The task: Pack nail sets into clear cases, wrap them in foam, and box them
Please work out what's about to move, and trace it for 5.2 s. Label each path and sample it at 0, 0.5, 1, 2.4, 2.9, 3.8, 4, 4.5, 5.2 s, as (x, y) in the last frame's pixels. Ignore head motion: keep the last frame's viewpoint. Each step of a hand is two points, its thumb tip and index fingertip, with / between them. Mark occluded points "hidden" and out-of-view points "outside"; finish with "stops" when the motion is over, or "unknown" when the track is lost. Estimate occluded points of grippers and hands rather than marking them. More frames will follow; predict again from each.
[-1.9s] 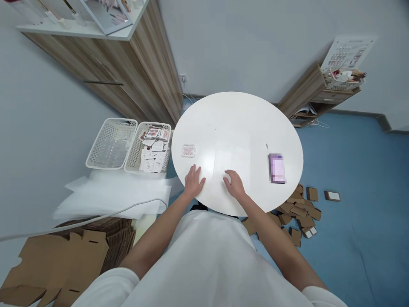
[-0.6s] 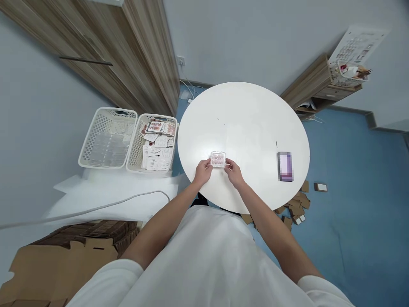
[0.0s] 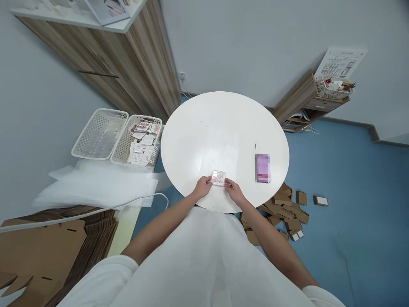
left hand: (211, 183)/(214, 182) (210, 185)/(213, 184) (206, 200)/(207, 193) (211, 186)/(209, 179) (209, 185)/(214, 182) (211, 188)/(214, 184) (211, 194)/(215, 188) (215, 188)/(216, 187) (214, 182)/(213, 178)
right hand: (225, 188)/(224, 179) (225, 188)/(222, 178) (221, 200)/(220, 195) (226, 186)/(224, 188) (225, 181)/(225, 182) (221, 189)/(220, 183) (220, 195)/(220, 189) (223, 190)/(223, 188) (224, 181)/(223, 180)

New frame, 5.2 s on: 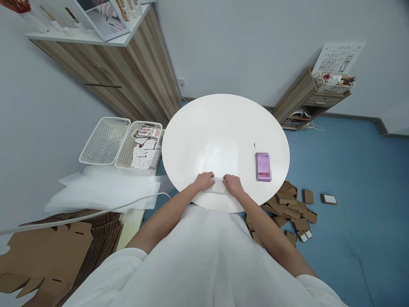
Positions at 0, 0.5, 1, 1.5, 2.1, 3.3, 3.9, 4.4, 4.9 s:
white foam wrap sheet: (219, 175) (219, 178) (219, 185) (220, 178) (219, 175) (219, 177) (222, 174) (220, 173) (216, 171)
left hand: (214, 182)/(214, 179) (216, 194)/(217, 183) (215, 198)/(217, 190) (216, 181)/(216, 177) (213, 178)/(215, 173) (212, 178)/(213, 174) (215, 180)/(216, 169) (218, 192)/(223, 176) (217, 193)/(224, 177)
right hand: (225, 181)/(223, 180) (222, 195)/(222, 187) (224, 200)/(223, 193) (226, 180)/(224, 177) (226, 177)/(225, 171) (225, 178)/(226, 178) (234, 176)/(239, 169) (233, 175)/(241, 172) (227, 173)/(231, 168)

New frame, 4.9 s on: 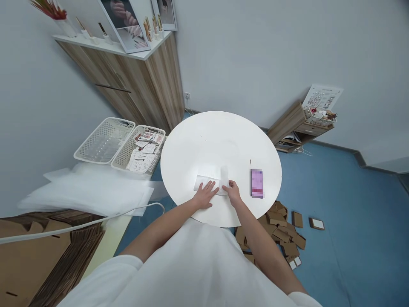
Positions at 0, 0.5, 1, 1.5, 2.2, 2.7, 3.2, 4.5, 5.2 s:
left hand: (211, 206)/(219, 189) (215, 212)/(223, 196) (209, 202)/(215, 188) (207, 202)/(216, 191) (204, 205)/(217, 195) (198, 197)/(192, 186) (201, 189)/(194, 184) (211, 201)/(216, 189) (208, 202)/(216, 191)
right hand: (223, 186)/(227, 181) (228, 192)/(228, 190) (216, 200)/(216, 189) (225, 200)/(224, 193) (221, 201)/(217, 193) (217, 199)/(214, 196) (217, 198)/(215, 194) (216, 199)/(216, 187) (217, 203)/(214, 190)

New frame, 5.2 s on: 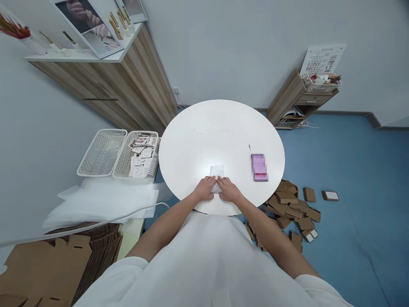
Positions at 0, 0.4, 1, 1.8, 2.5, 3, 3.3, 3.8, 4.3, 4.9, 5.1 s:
white foam wrap sheet: (217, 179) (218, 184) (217, 179) (216, 177) (215, 178) (187, 167) (175, 158) stops
left hand: (212, 194)/(218, 183) (213, 196)/(216, 188) (212, 179)/(210, 176) (212, 179)/(209, 171) (211, 183)/(209, 176) (181, 173)/(179, 166) (170, 166)/(168, 159) (170, 167)/(168, 157) (170, 167)/(166, 156) (170, 186)/(169, 180) (166, 192)/(167, 187)
right hand: (221, 194)/(216, 181) (220, 197)/(218, 192) (221, 179)/(223, 175) (219, 194)/(223, 178) (222, 179)/(221, 176) (191, 175)/(194, 166) (176, 169)/(179, 157) (173, 168)/(179, 155) (172, 168)/(182, 155) (187, 183)/(190, 177) (185, 186)/(186, 183)

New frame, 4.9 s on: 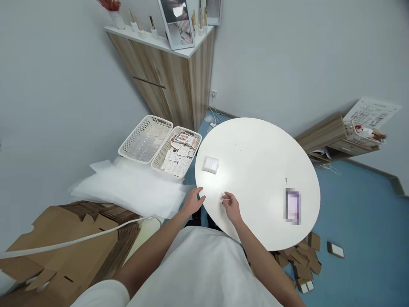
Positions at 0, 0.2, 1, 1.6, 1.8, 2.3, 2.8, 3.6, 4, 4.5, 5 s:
brown cardboard box blank: (64, 252) (64, 252) (64, 252) (69, 257) (66, 260) (49, 269) (58, 264) (68, 244) (96, 230) (171, 216) (247, 206)
left hand: (204, 196)/(203, 188) (201, 202)/(200, 195) outside outside outside outside outside/(30, 305) (64, 283)/(47, 280) (71, 265)/(75, 256) (145, 232)/(137, 213) (237, 207)/(226, 190)
right hand: (224, 200)/(225, 193) (222, 202)/(221, 198) (127, 230)/(125, 223) (111, 228)/(106, 226) (105, 234)/(98, 234) (75, 265)/(71, 270) (87, 243)/(82, 243) (112, 229)/(112, 223) (130, 226)/(124, 216) (204, 221)/(201, 205) (266, 224)/(268, 212)

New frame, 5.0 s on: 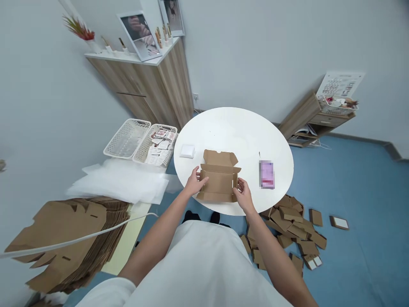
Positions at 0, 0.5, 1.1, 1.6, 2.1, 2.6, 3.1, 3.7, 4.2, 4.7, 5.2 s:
brown cardboard box blank: (218, 177) (223, 176) (222, 174) (229, 171) (226, 173) (222, 176) (222, 176) (223, 175) stops
left hand: (207, 178)/(198, 167) (207, 174)/(209, 171) (204, 186)/(199, 185) (213, 191)/(206, 193) (215, 191)/(212, 190) (210, 192)/(207, 193) (210, 189)/(206, 191) (211, 187)/(208, 189) (201, 184)/(196, 180) (207, 183)/(206, 180) (209, 180)/(208, 179)
right hand: (234, 189)/(238, 179) (244, 187)/(243, 182) (245, 181)/(250, 176) (242, 172)/(242, 167) (242, 173)/(239, 170) (238, 175)/(234, 169) (233, 182)/(234, 174) (224, 199)/(229, 175) (226, 196)/(229, 175) unknown

